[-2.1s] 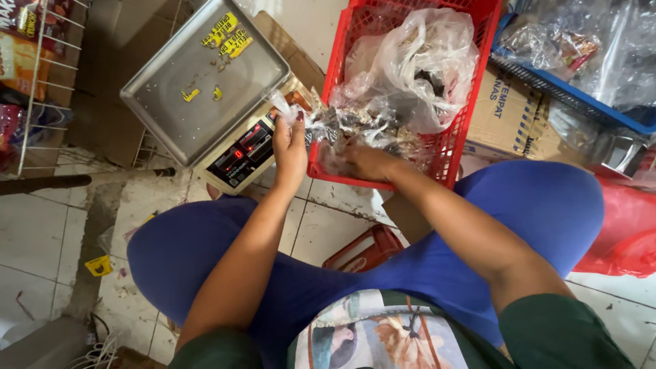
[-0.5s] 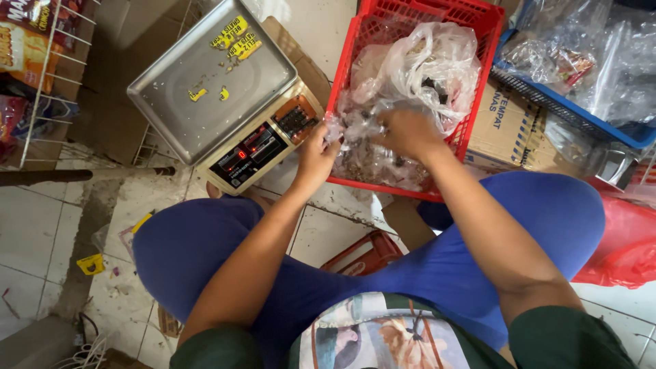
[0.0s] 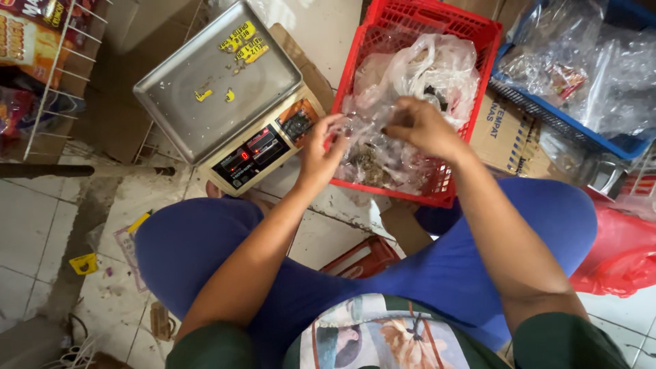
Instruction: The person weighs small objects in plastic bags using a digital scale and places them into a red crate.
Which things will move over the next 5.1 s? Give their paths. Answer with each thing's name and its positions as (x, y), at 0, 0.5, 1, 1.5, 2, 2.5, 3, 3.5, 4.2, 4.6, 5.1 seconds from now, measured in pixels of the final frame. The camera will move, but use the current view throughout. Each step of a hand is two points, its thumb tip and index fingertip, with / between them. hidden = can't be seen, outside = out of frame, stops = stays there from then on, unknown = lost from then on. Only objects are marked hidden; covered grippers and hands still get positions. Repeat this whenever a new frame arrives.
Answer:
small clear plastic bag: (365, 125) (360, 140) (369, 115) (372, 113) (365, 146) (369, 147) (357, 139) (354, 131) (365, 140) (364, 140) (349, 129)
left hand: (347, 138)/(341, 114) (350, 143)/(347, 142) (311, 116)/(309, 117) (318, 123)/(319, 121) (359, 145)/(358, 146) (357, 139)/(359, 139) (355, 130)/(365, 132) (348, 130)/(358, 130) (358, 123)/(361, 133) (360, 134)/(357, 136) (348, 118)/(348, 124)
right hand: (389, 132)/(393, 123) (367, 158)/(360, 144) (415, 106)/(410, 101) (425, 88)/(425, 90) (368, 144)/(366, 131) (369, 123)/(367, 126) (348, 128)/(356, 133) (347, 153)/(345, 144) (363, 114)/(376, 124) (364, 112)/(376, 115) (360, 120)/(360, 117)

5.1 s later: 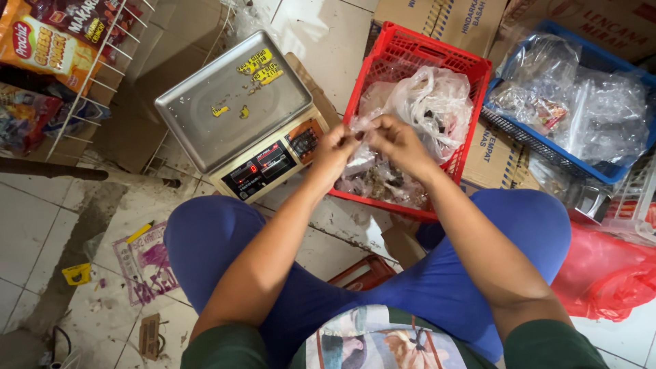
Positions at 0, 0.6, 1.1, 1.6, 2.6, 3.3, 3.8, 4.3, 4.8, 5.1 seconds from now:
small clear plastic bag: (360, 146) (359, 138) (364, 144) (358, 145) (360, 145) (375, 149) (366, 141) (365, 145) (369, 151) (371, 154)
left hand: (359, 136)/(358, 141) (355, 136)/(348, 139) (358, 137)/(357, 134) (347, 134)/(344, 126) (356, 142)/(351, 132) (373, 156)/(375, 153) (366, 152)/(361, 139) stops
right hand: (370, 138)/(370, 135) (355, 154)/(360, 147) (376, 137)/(380, 138) (375, 142)/(374, 134) (368, 152)/(373, 145) (381, 145)/(384, 138) (407, 148)/(416, 143) (415, 138)/(422, 124) (415, 131)/(415, 129) (442, 115)/(440, 120)

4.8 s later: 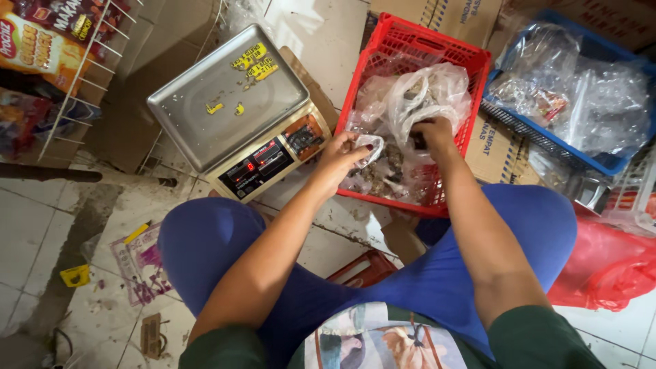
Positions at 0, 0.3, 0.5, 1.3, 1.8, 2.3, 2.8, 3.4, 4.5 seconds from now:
left hand: (368, 150)/(365, 140) (370, 148)/(363, 137) (369, 147)/(365, 140) (371, 154)/(373, 151) (374, 153)/(371, 148) (370, 153)/(371, 147) (368, 151)/(368, 145) (360, 142)/(363, 133) (355, 138)/(348, 132)
right hand: (414, 126)/(414, 124) (440, 110)/(438, 115) (451, 107)/(451, 117) (412, 108)/(405, 129) (410, 111)/(403, 132) (403, 117)/(401, 136) (400, 121)/(400, 143) (471, 94)/(465, 110) (373, 143)/(370, 134)

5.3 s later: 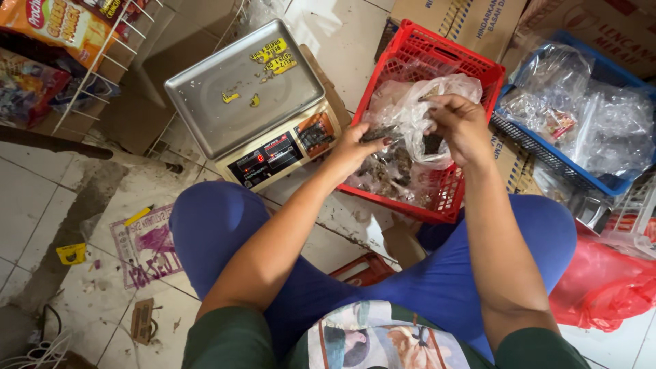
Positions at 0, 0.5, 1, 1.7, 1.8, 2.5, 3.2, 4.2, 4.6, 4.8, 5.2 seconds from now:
small clear plastic bag: (390, 127) (374, 135) (373, 132) (378, 130) (377, 123) (268, 55) (268, 55) (368, 116) (392, 131) (388, 136) (382, 153)
left hand: (389, 144)/(386, 135) (371, 160)/(369, 145) (351, 148)/(347, 137) (355, 151)/(348, 148) (349, 153)/(344, 150) (350, 167)/(341, 154) (352, 164)/(331, 147) (377, 126)/(364, 110) (390, 136)/(386, 131) (382, 131)/(380, 128) (381, 158)/(381, 143)
right hand: (434, 112)/(432, 104) (389, 136)/(388, 112) (398, 126)/(392, 118) (404, 114)/(398, 115) (395, 102)/(390, 100) (344, 117)/(342, 99) (297, 85)/(283, 62) (374, 105)/(368, 100) (400, 135)/(396, 133) (397, 142)/(401, 135) (435, 135)/(433, 134)

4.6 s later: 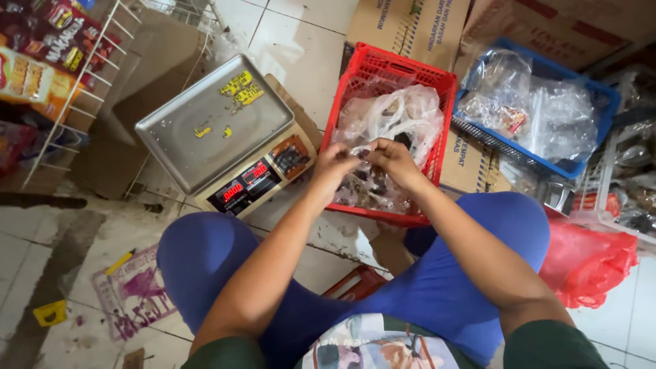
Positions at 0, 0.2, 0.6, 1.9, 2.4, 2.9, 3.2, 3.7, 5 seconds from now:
small clear plastic bag: (360, 154) (356, 159) (354, 175) (365, 168) (365, 170) (364, 169) (363, 169) (357, 163) (322, 131)
left hand: (358, 158)/(355, 154) (350, 155)/(348, 152) (354, 179)/(353, 165) (358, 165)/(357, 164) (358, 163)/(357, 161) (355, 162)/(354, 159) (354, 162)/(355, 159) (348, 160)/(348, 159) (316, 168)/(324, 157)
right hand: (368, 156)/(364, 155) (367, 162)/(369, 156) (402, 151)/(401, 150) (411, 121)/(411, 143) (389, 131)/(389, 151) (384, 136)/(388, 155) (384, 138)/(384, 154) (397, 138)/(398, 132) (315, 144)/(312, 141)

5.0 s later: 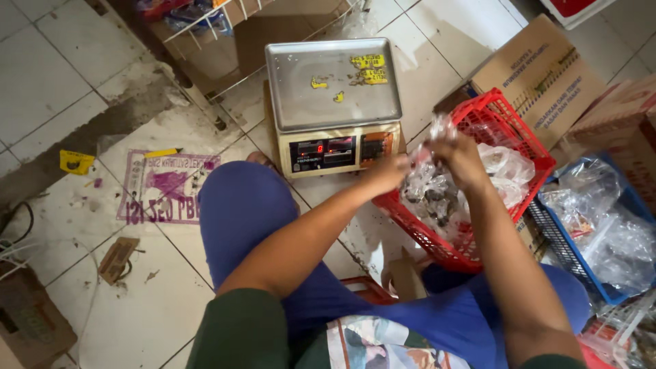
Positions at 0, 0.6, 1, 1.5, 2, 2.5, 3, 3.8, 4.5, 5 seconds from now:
small clear plastic bag: (435, 137) (359, 94) (359, 94) (363, 92) (408, 141) (439, 166) (437, 162) (430, 169) (430, 177) (424, 172)
left hand: (408, 166)/(417, 161) (398, 158)/(386, 149) (402, 178)/(389, 169) (398, 163)/(392, 163) (408, 157)/(396, 123) (428, 177)/(431, 180) (421, 178)/(416, 186) (420, 162)/(419, 154) (423, 181)/(426, 180) (424, 168)/(425, 162)
right hand: (431, 145)/(427, 141) (391, 125)/(398, 113) (394, 131)/(393, 120) (366, 140)/(366, 99) (414, 143)/(414, 142) (493, 158)/(495, 145) (513, 140)/(511, 132) (445, 170)/(435, 166) (430, 175)/(427, 172) (432, 171)/(431, 168)

